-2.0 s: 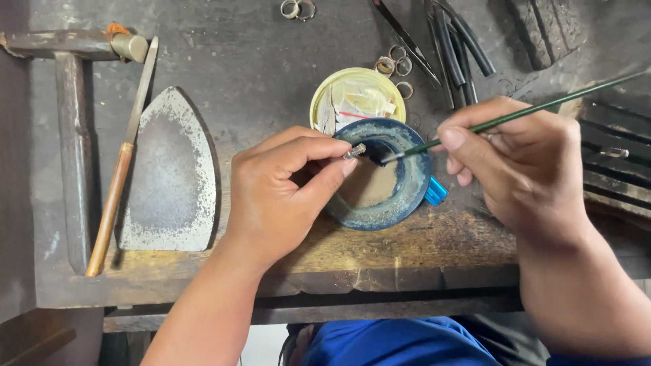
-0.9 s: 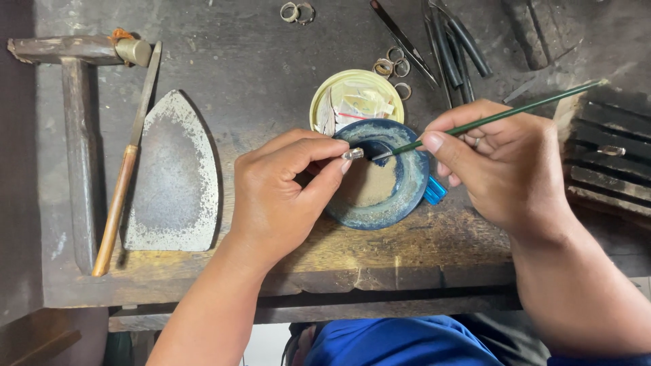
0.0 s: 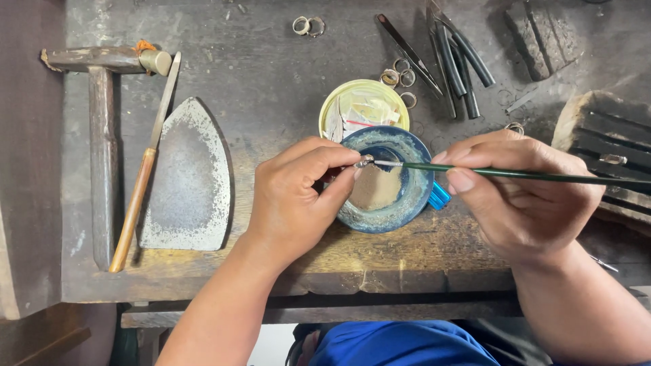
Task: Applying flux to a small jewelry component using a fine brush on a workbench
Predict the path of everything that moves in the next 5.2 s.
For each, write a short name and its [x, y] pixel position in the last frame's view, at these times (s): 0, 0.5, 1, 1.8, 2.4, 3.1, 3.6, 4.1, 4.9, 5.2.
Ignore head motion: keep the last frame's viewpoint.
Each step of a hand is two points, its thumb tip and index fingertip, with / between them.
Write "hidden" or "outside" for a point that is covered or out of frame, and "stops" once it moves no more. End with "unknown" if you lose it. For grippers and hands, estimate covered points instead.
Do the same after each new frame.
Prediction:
fine green-handled brush: [509, 174] [508, 176] [509, 173] [489, 136] [506, 150] [509, 174] [510, 135] [488, 137] [507, 176] [505, 177]
left hand: [352, 164]/[359, 158] [353, 164]/[360, 158] [352, 164]/[359, 158] [345, 160]/[352, 156] [347, 161]/[354, 156] [348, 163]/[356, 155] [354, 164]/[353, 160] [354, 163]/[355, 160] [352, 166]/[353, 171] [351, 167]/[353, 172]
right hand: [452, 173]/[462, 164] [455, 176]/[464, 166] [454, 168]/[463, 162] [426, 145]/[427, 147] [463, 151]/[464, 149] [450, 175]/[456, 161] [438, 144]/[442, 144] [424, 147]/[425, 149] [447, 174]/[456, 164] [444, 174]/[453, 166]

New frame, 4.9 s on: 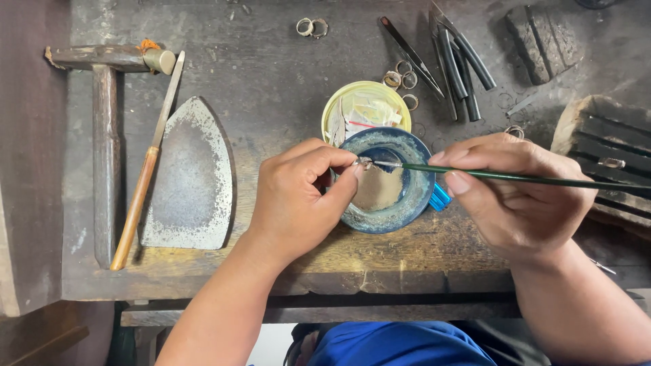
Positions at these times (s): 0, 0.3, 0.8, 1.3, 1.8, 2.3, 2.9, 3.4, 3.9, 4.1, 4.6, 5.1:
fine green-handled brush: [509, 177] [506, 177] [504, 180] [503, 180] [506, 182] [514, 148] [507, 133] [491, 138] [496, 135] [544, 138] [516, 178] [512, 183]
left hand: [354, 166]/[356, 171] [354, 167]/[355, 172] [355, 165]/[356, 171] [353, 165]/[355, 170] [355, 165]/[356, 171] [352, 162]/[357, 163] [345, 162]/[355, 152] [347, 161]/[357, 151] [347, 162]/[356, 155] [350, 164]/[359, 157] stops
right hand: [449, 175]/[459, 164] [447, 174]/[455, 166] [445, 174]/[452, 167] [444, 172]/[451, 168] [449, 172]/[457, 168] [441, 171]/[444, 165] [445, 144]/[450, 151] [426, 148]/[429, 149] [439, 143]/[440, 147] [475, 143]/[474, 141] [452, 180]/[457, 172] [446, 178]/[449, 176]

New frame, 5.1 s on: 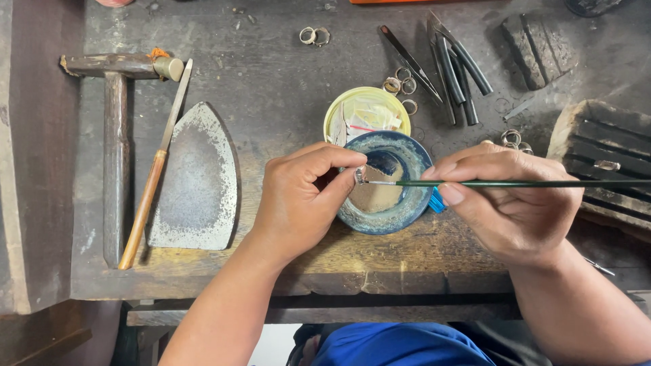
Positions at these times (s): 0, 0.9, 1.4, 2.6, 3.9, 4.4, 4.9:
fine green-handled brush: [507, 184] [499, 137] [494, 139] [499, 183] [500, 165] [510, 188] [510, 189]
small silver ring: [360, 176] [356, 175] [355, 174] [358, 175] [365, 165] stops
left hand: [355, 170]/[365, 161] [348, 170]/[361, 165] [348, 170]/[359, 164] [352, 170]/[364, 162] [367, 173]/[359, 176] stops
right hand: [444, 180]/[447, 178] [439, 146]/[441, 153] [435, 148]/[434, 157] [441, 186]/[445, 173] [464, 160]/[472, 164] [443, 176]/[443, 169] [449, 177]/[450, 173]

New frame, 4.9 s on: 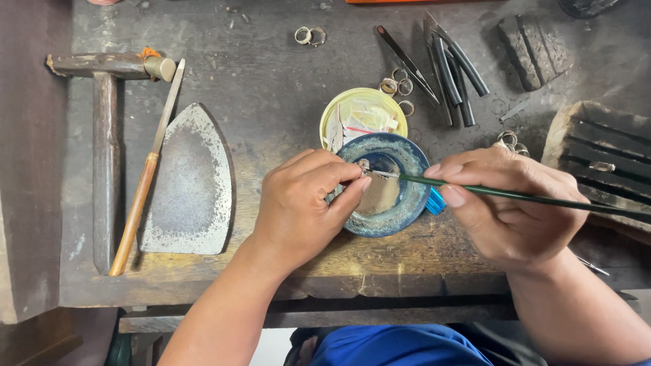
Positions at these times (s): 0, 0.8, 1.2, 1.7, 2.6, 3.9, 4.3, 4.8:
fine green-handled brush: [509, 194] [507, 205] [504, 209] [505, 210] [507, 145] [500, 203] [502, 202] [505, 197]
right hand: [446, 182]/[448, 177] [442, 185]/[446, 180] [442, 189]/[443, 185] [442, 189]/[444, 184] [444, 153]/[447, 157] [442, 185]/[445, 180] [445, 187]/[443, 181] [456, 185]/[460, 180]

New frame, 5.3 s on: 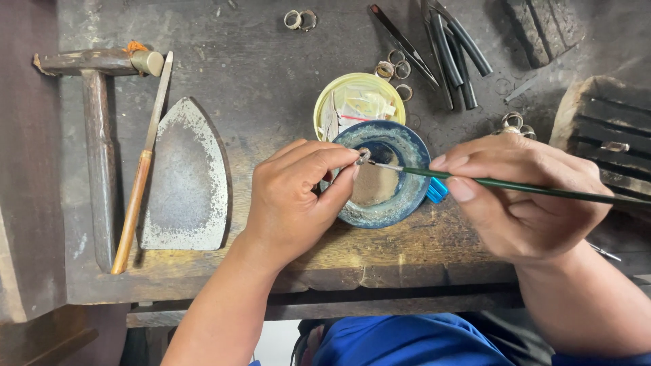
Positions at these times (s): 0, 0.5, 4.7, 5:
fine green-handled brush: [509, 185] [562, 194] [640, 162] [647, 160]
small silver ring: [363, 156] [373, 168] hidden hidden
left hand: [353, 162]/[357, 159] [364, 181]/[366, 168] unknown
right hand: [453, 171]/[453, 169] [551, 199]/[484, 169] [650, 158]/[633, 148] [650, 158]/[637, 144]

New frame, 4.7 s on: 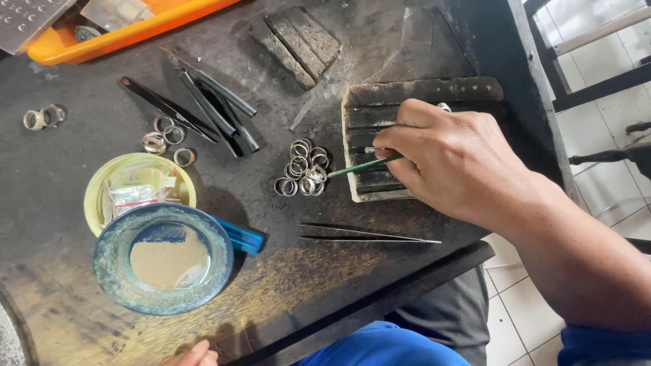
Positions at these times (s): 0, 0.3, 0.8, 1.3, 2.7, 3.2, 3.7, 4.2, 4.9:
fine green-handled brush: [392, 159] [395, 155] [447, 142] [436, 147] [303, 274] [278, 243] [289, 342] [351, 287] [362, 281]
right hand: [396, 153]/[382, 147] [395, 154]/[384, 142] [436, 148]/[428, 133] [432, 148]/[417, 139] [285, 290]/[284, 245] [247, 258]/[248, 247] [255, 337]/[256, 319] [346, 300]/[335, 279] [353, 295]/[348, 270]

